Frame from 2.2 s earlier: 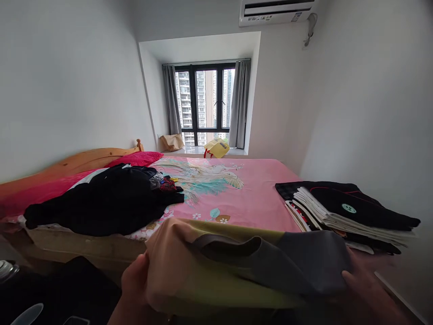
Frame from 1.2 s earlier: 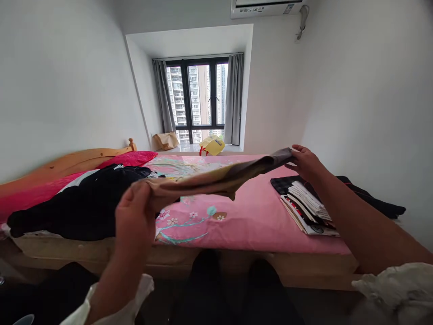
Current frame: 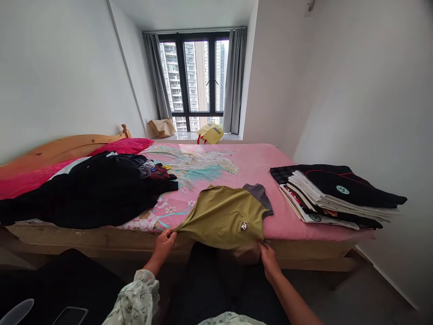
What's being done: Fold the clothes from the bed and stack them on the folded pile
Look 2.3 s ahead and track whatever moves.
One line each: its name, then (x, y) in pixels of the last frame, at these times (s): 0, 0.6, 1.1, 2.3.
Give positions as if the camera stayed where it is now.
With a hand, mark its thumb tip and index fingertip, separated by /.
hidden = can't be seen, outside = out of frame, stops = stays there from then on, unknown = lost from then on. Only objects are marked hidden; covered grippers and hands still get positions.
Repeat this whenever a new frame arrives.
olive green T-shirt with tan and gray sleeves: (222, 218) (247, 247) (250, 247) (267, 242)
left hand: (176, 231)/(178, 231) (215, 288)/(211, 303) (224, 283)/(229, 293) (218, 218)/(216, 221)
right hand: (258, 241)/(257, 241) (313, 270)/(314, 271) (231, 315)/(230, 305) (324, 307)/(334, 322)

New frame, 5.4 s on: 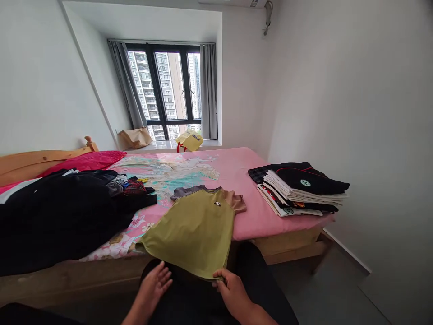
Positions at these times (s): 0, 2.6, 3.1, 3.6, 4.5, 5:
olive green T-shirt with tan and gray sleeves: (195, 231) hidden hidden (206, 193) (207, 195) (209, 203)

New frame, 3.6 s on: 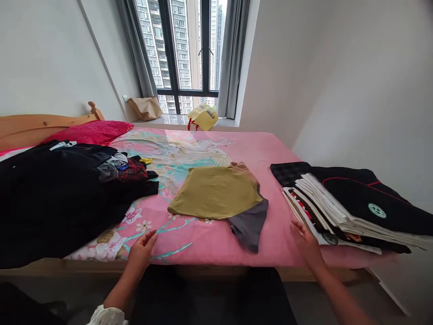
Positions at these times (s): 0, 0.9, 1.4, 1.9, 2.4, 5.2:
olive green T-shirt with tan and gray sleeves: (218, 194) (219, 197) (221, 209) (224, 222) (227, 222) (272, 199)
left hand: (159, 232)/(158, 230) (172, 216)/(172, 216) (177, 235)/(171, 242) (184, 268)/(179, 272) (179, 269)/(173, 264) (222, 139)/(219, 140)
right hand: (293, 226)/(292, 223) (278, 239)/(273, 227) (270, 251)/(270, 249) (316, 279)/(324, 277) (184, 277)/(175, 266) (299, 230)/(287, 227)

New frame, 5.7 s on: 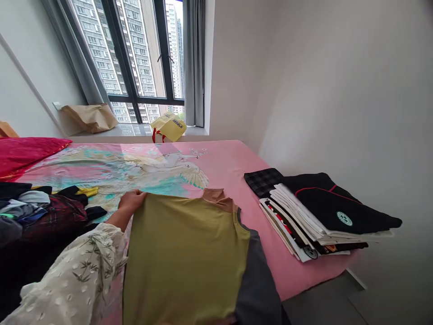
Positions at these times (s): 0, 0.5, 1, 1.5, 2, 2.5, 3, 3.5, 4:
olive green T-shirt with tan and gray sleeves: (193, 257) (180, 273) (180, 269) (181, 264) (179, 267) (179, 267) (185, 253) (182, 262) (182, 262)
left hand: (147, 195)/(143, 198) outside outside outside (215, 262)/(212, 244) (218, 269)/(213, 244) (216, 274)/(211, 245) (215, 270)/(211, 243) (217, 269)/(212, 246)

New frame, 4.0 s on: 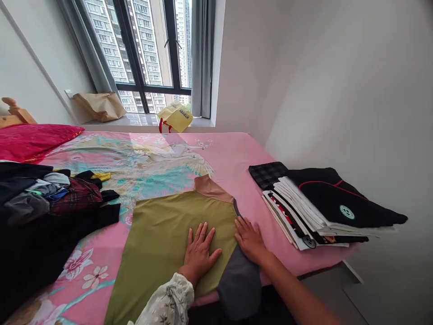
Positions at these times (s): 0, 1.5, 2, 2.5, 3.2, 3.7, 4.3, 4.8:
olive green T-shirt with tan and gray sleeves: (183, 246) (183, 246) (188, 246) (183, 246) (183, 250) (188, 253) (187, 254) (190, 253)
left hand: (218, 251)/(215, 230) (152, 250)/(156, 236) (144, 207)/(135, 205) (137, 199)/(133, 199) (129, 309)/(126, 280) outside outside outside
right hand: (238, 235)/(237, 223) (217, 256)/(219, 238) (217, 255)/(217, 237) (217, 253)/(217, 236) (219, 257)/(221, 239) (270, 295)/(265, 285) (270, 318)/(261, 290) (260, 306)/(251, 298)

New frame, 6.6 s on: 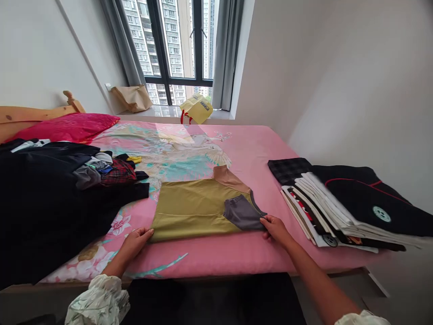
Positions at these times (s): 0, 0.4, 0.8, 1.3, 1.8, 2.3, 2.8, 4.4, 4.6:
olive green T-shirt with tan and gray sleeves: (201, 208) (203, 209) (201, 209) (203, 208) (203, 208) (203, 207) (206, 230) (203, 234) (200, 231)
left hand: (157, 230)/(150, 238) (159, 232)/(152, 239) (155, 231)/(154, 228) (172, 229)/(170, 217) (165, 244)/(172, 229) (154, 236)/(166, 225) (158, 275)/(175, 257) (164, 201)/(169, 192) (165, 200)/(170, 195)
right hand: (259, 220)/(262, 223) (262, 221)/(265, 226) (264, 220)/(264, 222) (247, 227)/(247, 218) (265, 235)/(256, 224) (265, 223)/(256, 220) (278, 265)/(264, 248) unknown

